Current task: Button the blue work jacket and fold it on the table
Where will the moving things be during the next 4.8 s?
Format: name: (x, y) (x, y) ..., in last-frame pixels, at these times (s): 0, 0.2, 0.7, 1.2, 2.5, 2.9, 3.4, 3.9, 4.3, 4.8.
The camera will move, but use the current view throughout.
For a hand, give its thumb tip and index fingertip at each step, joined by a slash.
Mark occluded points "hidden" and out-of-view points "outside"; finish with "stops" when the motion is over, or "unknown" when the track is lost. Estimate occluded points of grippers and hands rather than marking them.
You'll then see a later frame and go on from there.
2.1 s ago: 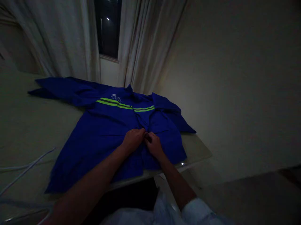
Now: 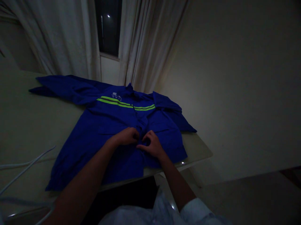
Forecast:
left hand: (135, 142)/(137, 143) (136, 142)/(138, 142) (137, 140)/(138, 139) (139, 139)/(142, 138) (136, 141)/(138, 141) (138, 141)/(136, 140) (139, 141)/(139, 139) stops
right hand: (137, 146)/(143, 141) (140, 144)/(142, 142) (143, 141)/(142, 139) (143, 140)/(142, 140) (141, 143)/(140, 142) (141, 141)/(140, 141) (142, 139)/(142, 140) (142, 139)/(143, 140) (142, 137)/(142, 138) (142, 126)/(143, 125)

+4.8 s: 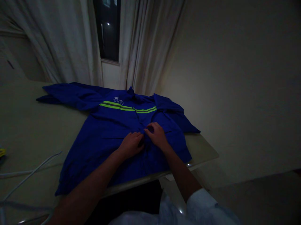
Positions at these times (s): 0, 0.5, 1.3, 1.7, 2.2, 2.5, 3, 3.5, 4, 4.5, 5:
blue work jacket with green stripes: (133, 128) (134, 127) (139, 130) (137, 132) (137, 132) (138, 133) (138, 133) (138, 133) (136, 134) stops
left hand: (142, 143)/(142, 141) (143, 143)/(142, 142) (136, 129)/(138, 127) (137, 130)/(138, 129) (136, 131)/(138, 129) (137, 128)/(139, 128) (138, 128)/(140, 126) (137, 127)/(139, 126) (136, 129)/(137, 129) stops
right hand: (144, 129)/(145, 127) (145, 125)/(145, 123) (148, 125)/(144, 121) (141, 133)/(141, 129) (143, 127)/(141, 127) (142, 127)/(140, 128) (141, 128)/(139, 126) (140, 128)/(139, 126) (139, 130)/(138, 129) (138, 128)/(139, 127) (138, 126)/(138, 127)

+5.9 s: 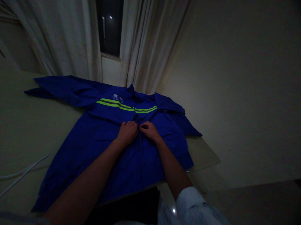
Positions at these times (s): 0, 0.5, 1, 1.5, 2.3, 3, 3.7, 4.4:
blue work jacket with green stripes: (137, 136) (137, 133) (135, 136) (136, 151) (132, 141) (129, 137) (129, 138) (135, 141)
left hand: (137, 129)/(136, 128) (137, 127)/(136, 128) (69, 171)/(81, 159) (72, 178)/(84, 158) (99, 147)/(102, 135) stops
right hand: (139, 128)/(138, 128) (145, 121)/(143, 120) (183, 150)/(186, 145) (185, 152)/(186, 141) (141, 94)/(142, 95) (140, 89)/(138, 90) (133, 97)/(136, 92) (149, 110)/(148, 109)

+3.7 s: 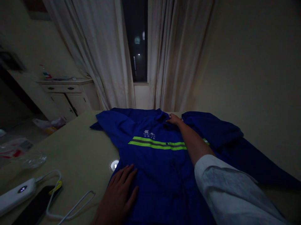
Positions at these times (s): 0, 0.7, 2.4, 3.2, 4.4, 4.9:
blue work jacket with green stripes: (165, 174) (173, 183) (175, 182) (177, 190) (170, 177) (169, 175)
right hand: (164, 120)/(166, 113) (186, 137)/(184, 135) (233, 123)/(230, 127) (194, 144)/(192, 131) (209, 149)/(209, 144) (209, 149)/(209, 144)

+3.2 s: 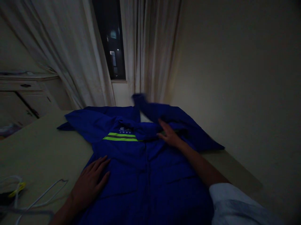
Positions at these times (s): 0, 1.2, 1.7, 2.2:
blue work jacket with green stripes: (145, 167) (143, 161) (141, 159) (144, 162)
right hand: (160, 131)/(159, 121) (173, 134)/(174, 130) stops

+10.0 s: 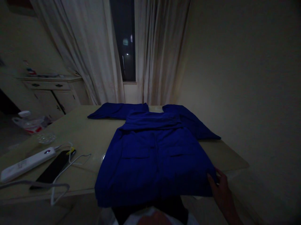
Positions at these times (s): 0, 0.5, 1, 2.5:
blue work jacket with green stripes: (154, 153) (154, 156) (155, 143) (187, 153)
right hand: (207, 172)/(213, 169) (213, 175)/(206, 175) (225, 123)/(213, 127) (217, 128)/(213, 120)

